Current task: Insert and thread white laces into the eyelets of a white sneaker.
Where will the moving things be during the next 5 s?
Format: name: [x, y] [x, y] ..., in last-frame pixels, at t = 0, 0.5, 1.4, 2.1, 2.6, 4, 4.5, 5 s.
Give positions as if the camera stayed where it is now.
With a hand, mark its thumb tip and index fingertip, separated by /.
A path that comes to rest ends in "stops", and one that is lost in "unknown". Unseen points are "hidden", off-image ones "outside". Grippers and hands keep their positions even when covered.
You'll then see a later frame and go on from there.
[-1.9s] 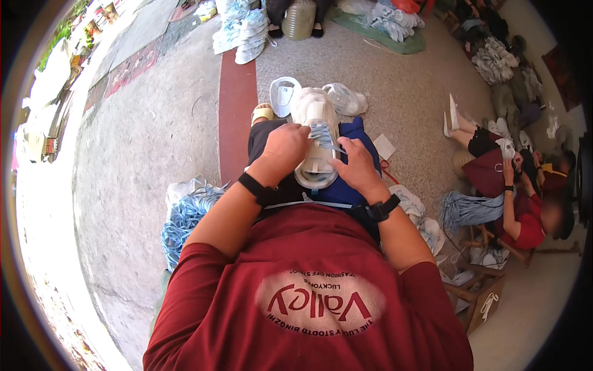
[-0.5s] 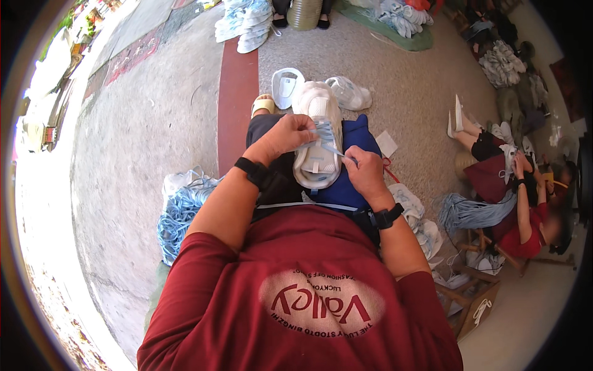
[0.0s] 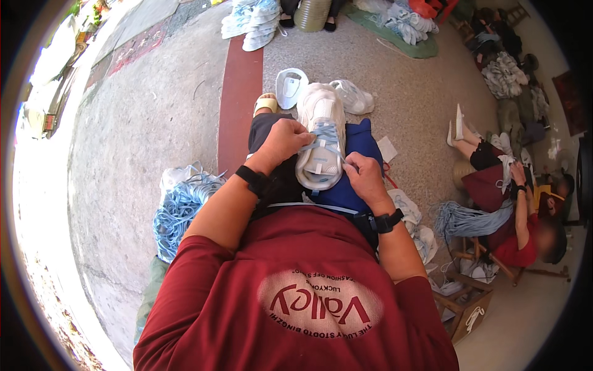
left hand: [308, 137]/[305, 139] [304, 119]/[305, 118] [314, 145]/[307, 138] [306, 143]/[299, 141] [247, 143]/[247, 142] [300, 141]/[299, 141] [301, 132]/[300, 135] [306, 134]/[304, 129]
right hand: [345, 165]/[349, 165] [350, 160]/[354, 164] [405, 179]/[408, 168] [342, 152]/[346, 152] [394, 170]/[396, 171] [342, 140]/[348, 146] [338, 140]/[343, 147] [336, 156]/[342, 149]

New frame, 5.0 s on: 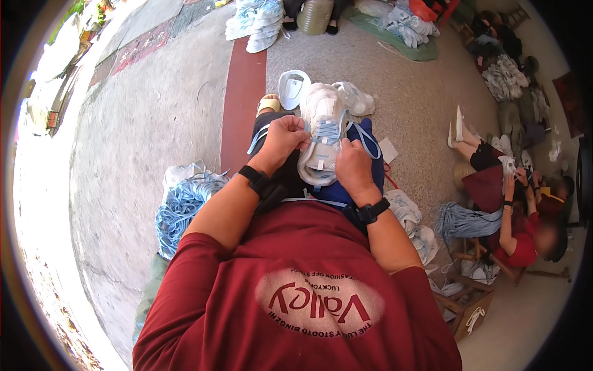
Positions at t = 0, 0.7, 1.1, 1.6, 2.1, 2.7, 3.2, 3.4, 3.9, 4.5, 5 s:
left hand: [309, 132]/[307, 127] [316, 143]/[309, 142] [316, 139]/[316, 134] [308, 142]/[310, 138] [333, 147]/[330, 147] [174, 172]/[173, 171] [295, 131]/[289, 135] [309, 128]/[306, 135] [309, 128]/[304, 136] [238, 146]/[238, 147] [141, 165]/[142, 166]
right hand: [337, 154]/[344, 147] [326, 147]/[324, 144] [327, 142]/[326, 137] [326, 144]/[327, 147] [379, 153]/[372, 160] [440, 208]/[440, 212] [356, 146]/[358, 138] [359, 139]/[357, 134] [353, 138]/[350, 143] [409, 181]/[408, 183] [458, 217]/[457, 222]

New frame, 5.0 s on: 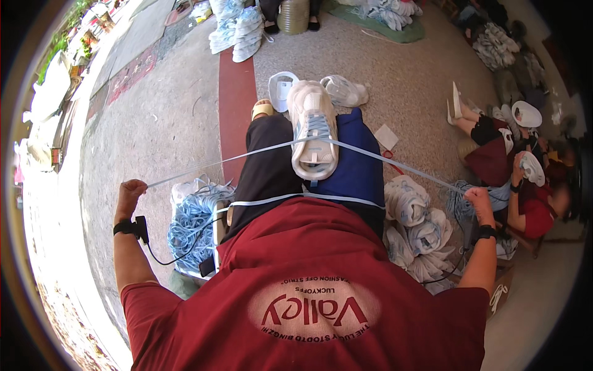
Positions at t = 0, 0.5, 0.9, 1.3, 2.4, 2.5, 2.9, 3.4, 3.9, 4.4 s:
left hand: [145, 187]/[146, 187] [208, 178]/[208, 186] [296, 140]/[292, 142] [298, 141]/[292, 145] [307, 142]/[300, 142] [306, 143]/[299, 143] [302, 136]/[299, 140] [326, 151]/[319, 147] [194, 180]/[192, 179] [187, 180]/[186, 178]
right hand: [466, 194]/[466, 199] [426, 191]/[428, 195] [336, 137]/[344, 142] [332, 134]/[339, 138] [310, 159]/[310, 159] [311, 154]/[309, 152] [310, 143]/[310, 142] [371, 158]/[367, 171] [439, 180]/[439, 186] [435, 182]/[435, 179]

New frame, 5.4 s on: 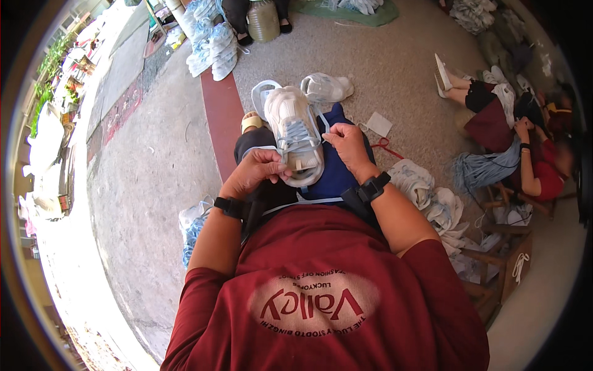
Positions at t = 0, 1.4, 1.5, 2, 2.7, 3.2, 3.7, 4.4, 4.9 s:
left hand: [285, 165]/[285, 168] [311, 152]/[307, 148] [311, 151]/[307, 147] [268, 177]/[265, 181] [285, 145]/[284, 143] [289, 144]/[286, 145] [288, 152]/[285, 152] [312, 156]/[303, 154] [283, 163]/[281, 162]
right hand: [323, 136]/[327, 141] [315, 147]/[319, 145] [316, 147]/[320, 146] [299, 156]/[298, 154] [302, 158]/[295, 147] [301, 157]/[297, 146] [300, 153]/[295, 149] [348, 176]/[347, 178] [339, 165]/[342, 172]

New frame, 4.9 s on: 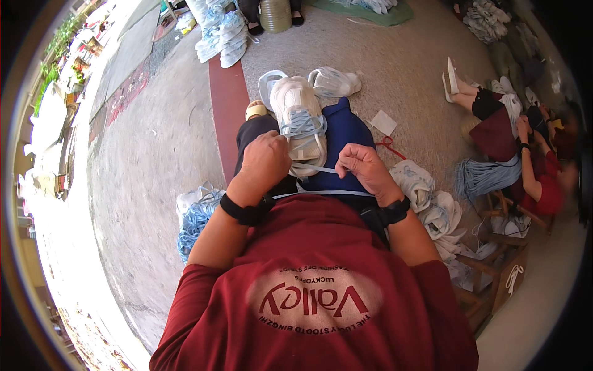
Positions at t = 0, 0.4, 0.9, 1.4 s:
left hand: [285, 152]/[283, 150] [282, 151]/[280, 154] [258, 161]/[256, 163] [242, 159]/[236, 154]
right hand: [342, 158]/[344, 165] [366, 144]/[367, 151] [348, 174]/[347, 166] [315, 177]/[313, 175]

